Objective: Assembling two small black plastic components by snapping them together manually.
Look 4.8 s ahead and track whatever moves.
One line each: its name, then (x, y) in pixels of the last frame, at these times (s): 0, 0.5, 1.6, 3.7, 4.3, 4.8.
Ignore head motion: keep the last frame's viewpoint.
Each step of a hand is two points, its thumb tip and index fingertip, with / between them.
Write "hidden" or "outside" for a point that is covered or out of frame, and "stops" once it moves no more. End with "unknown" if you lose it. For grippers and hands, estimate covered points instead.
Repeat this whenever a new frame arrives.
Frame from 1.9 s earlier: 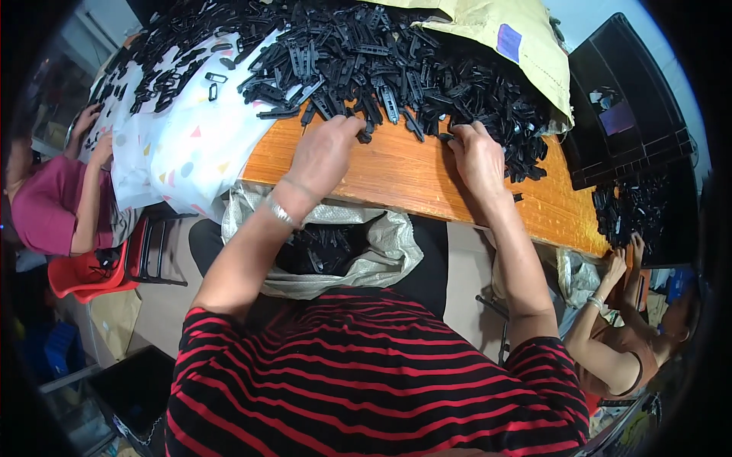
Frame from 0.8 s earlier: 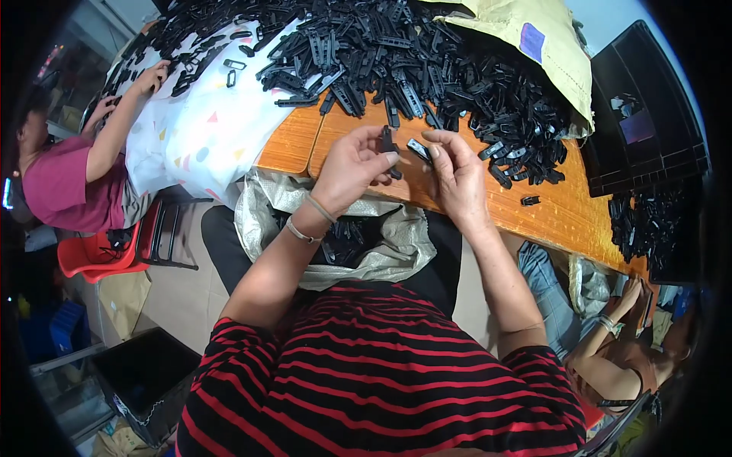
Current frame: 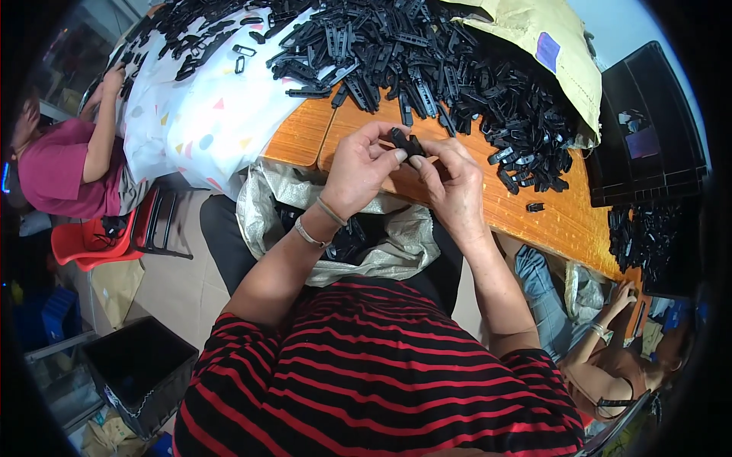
long black plastic clip piece: hidden hidden (404, 118) (397, 139) (397, 141) (404, 147)
short black plastic clip piece: hidden hidden (505, 174) (419, 145) (420, 148) (420, 151)
left hand: (401, 154)/(408, 132) (409, 162)/(406, 127) (394, 120)/(405, 107) (406, 148)/(407, 124) (407, 155)/(405, 126) (406, 158)/(405, 128)
right hand: (420, 157)/(421, 143) (413, 165)/(419, 147) (508, 180)/(511, 172) (413, 155)/(423, 142) (418, 157)/(421, 138) (401, 161)/(421, 148)

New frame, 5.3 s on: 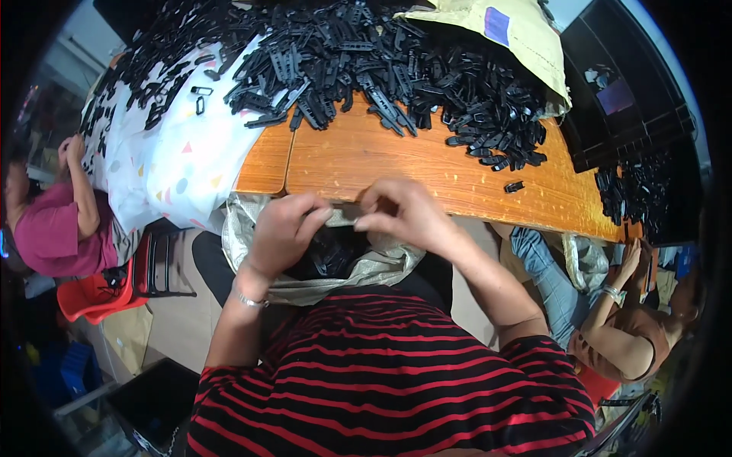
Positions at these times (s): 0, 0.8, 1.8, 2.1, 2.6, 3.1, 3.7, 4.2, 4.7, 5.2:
long black plastic clip piece: hidden (386, 134) (383, 146) (376, 141) (371, 146) (333, 178) hidden hidden hidden hidden
short black plastic clip piece: hidden (424, 166) (409, 142) (392, 144) (383, 149) (343, 185) hidden hidden hidden hidden
long black plastic clip piece: hidden hidden hidden hidden hidden hidden (384, 110) (380, 120) (375, 131) (384, 139)
short black plastic clip piece: hidden hidden hidden hidden hidden hidden hidden (435, 119) (441, 109) (397, 149)
left hand: (324, 207)/(323, 204) (372, 132)/(376, 124) (384, 153)/(382, 140) (383, 155)/(378, 139) (388, 159)/(380, 136) (356, 184)/(350, 181) (376, 116)/(385, 104) (374, 126)/(376, 112) (378, 130)/(377, 117) (388, 144)/(393, 129)
right hand: (363, 218)/(374, 202) (433, 165)/(427, 156) (411, 155)/(417, 141) (394, 157)/(400, 146) (389, 159)/(396, 139) (345, 201)/(360, 179) (434, 111)/(420, 97) (434, 127)/(436, 107) (436, 100)/(431, 83) (404, 139)/(405, 138)

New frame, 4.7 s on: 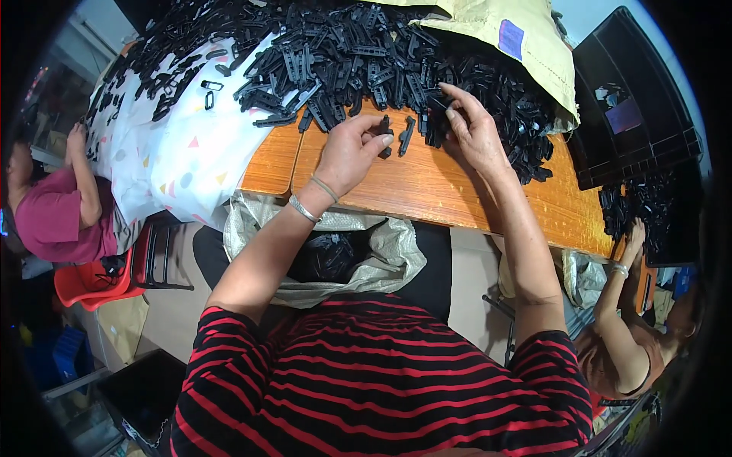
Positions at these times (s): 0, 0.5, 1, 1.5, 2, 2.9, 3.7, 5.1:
long black plastic clip piece: (384, 137) (393, 146) (376, 142) (375, 141) (372, 146) (365, 181) (360, 169) hidden
short black plastic clip piece: (451, 119) (405, 156) (390, 167) (397, 142) (388, 154) (378, 184) (377, 174) hidden
left hand: (387, 136)/(386, 123) (396, 151)/(402, 137) (382, 151)/(384, 134) (382, 151)/(383, 131) (385, 159)/(383, 133) (380, 191)/(380, 178) (367, 179)/(372, 156) (401, 139)/(405, 132)
right hand: (446, 110)/(443, 93) (413, 147)/(414, 146) (393, 177)/(393, 156) (400, 152)/(405, 137) (393, 160)/(395, 144) (364, 195)/(378, 177) (362, 185)/(374, 165) (441, 149)/(441, 138)

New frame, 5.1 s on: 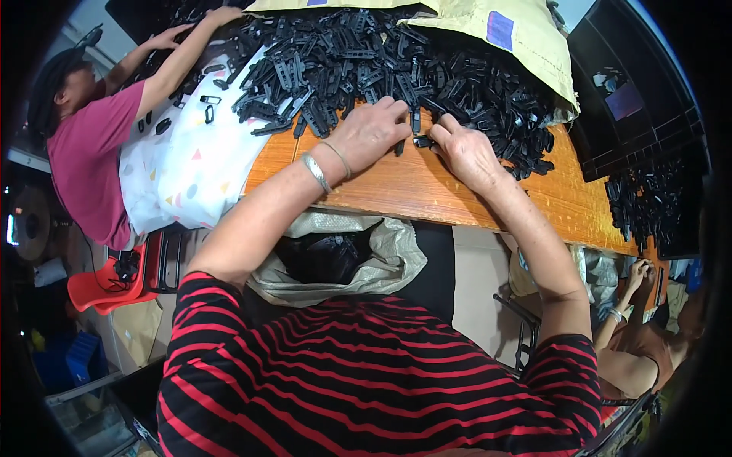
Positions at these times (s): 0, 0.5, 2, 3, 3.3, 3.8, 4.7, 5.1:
long black plastic clip piece: (400, 144) (389, 138) (353, 152) hidden hidden hidden hidden hidden
short black plastic clip piece: (424, 142) (431, 149) (371, 156) hidden hidden hidden hidden hidden
long black plastic clip piece: hidden hidden hidden hidden (325, 122) (338, 129) (347, 131) (345, 131)
short black plastic clip piece: hidden hidden (429, 146) (424, 150) (427, 149) (414, 160) (364, 126) (354, 134)
left hand: (396, 139)/(400, 132) (383, 145)/(387, 129) (375, 162)/(366, 149) (315, 182)/(316, 167) (316, 114)/(324, 106) (332, 120)/(327, 116) (347, 129)/(353, 122) (348, 143)/(345, 125)
right hand: (439, 147)/(438, 135) (441, 156)/(445, 145) (373, 164)/(380, 148) (428, 161)/(426, 149) (438, 153)/(434, 138) (426, 161)/(426, 154) (369, 138)/(371, 126) (362, 142)/(362, 131)

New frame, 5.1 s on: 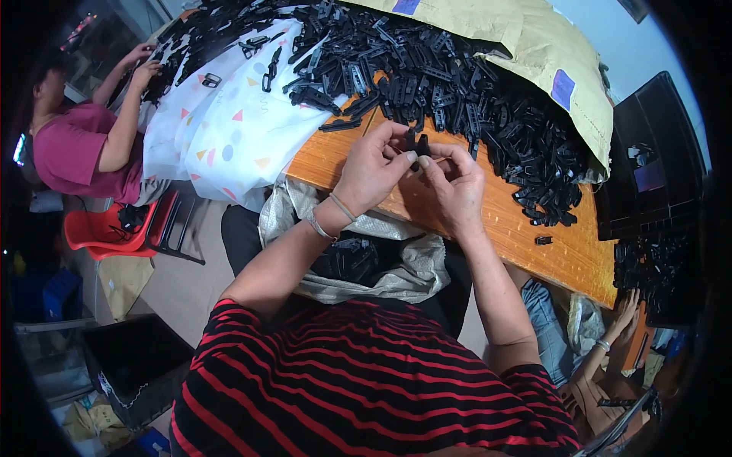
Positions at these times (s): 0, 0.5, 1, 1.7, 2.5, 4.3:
long black plastic clip piece: (411, 142) (405, 154) (379, 179) hidden hidden hidden
short black plastic clip piece: (423, 147) (415, 161) (388, 185) hidden hidden hidden
long black plastic clip piece: hidden (392, 139) (392, 139) (395, 153) (408, 159) (383, 166)
short black plastic clip piece: hidden hidden hidden (493, 156) (422, 155) (371, 174)
left hand: (411, 154)/(411, 136) (412, 164)/(408, 145) (390, 190)/(386, 178) (381, 148)/(393, 141) (424, 167)/(420, 149) (383, 175)/(384, 163)
right hand: (424, 157)/(426, 146) (410, 173)/(423, 156) (386, 206)/(398, 183) (492, 162)/(499, 147) (425, 162)/(429, 153) (373, 193)/(392, 172)

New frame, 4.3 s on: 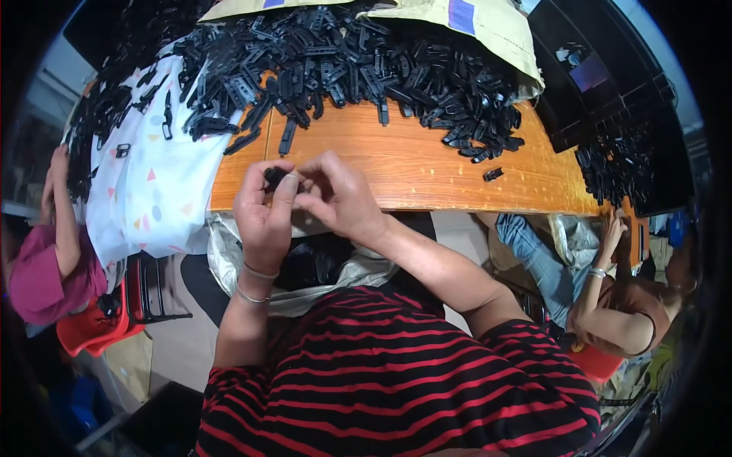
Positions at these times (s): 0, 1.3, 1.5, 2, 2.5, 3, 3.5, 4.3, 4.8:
long black plastic clip piece: hidden (293, 124) (300, 131) (322, 149) (300, 154) (299, 157) (298, 165) (313, 172) (310, 219)
short black plastic clip piece: (493, 174) (389, 141) (370, 140) (374, 147) (309, 158) (307, 160) (299, 174) (313, 181) (323, 225)
left hand: (293, 177)/(290, 165) (301, 135)/(289, 126) (299, 139)/(288, 134) (320, 155)/(319, 142) (312, 160)/(306, 140) (305, 165)/(299, 141) (317, 176)/(297, 147) (318, 185)/(305, 155) (310, 225)/(310, 206)
right hand: (293, 197)/(304, 169) (386, 144)/(394, 135) (370, 143)/(368, 122) (386, 146)/(388, 136) (328, 155)/(324, 140) (329, 159)/(321, 143) (333, 165)/(320, 147) (324, 180)/(333, 159) (327, 230)/(335, 208)

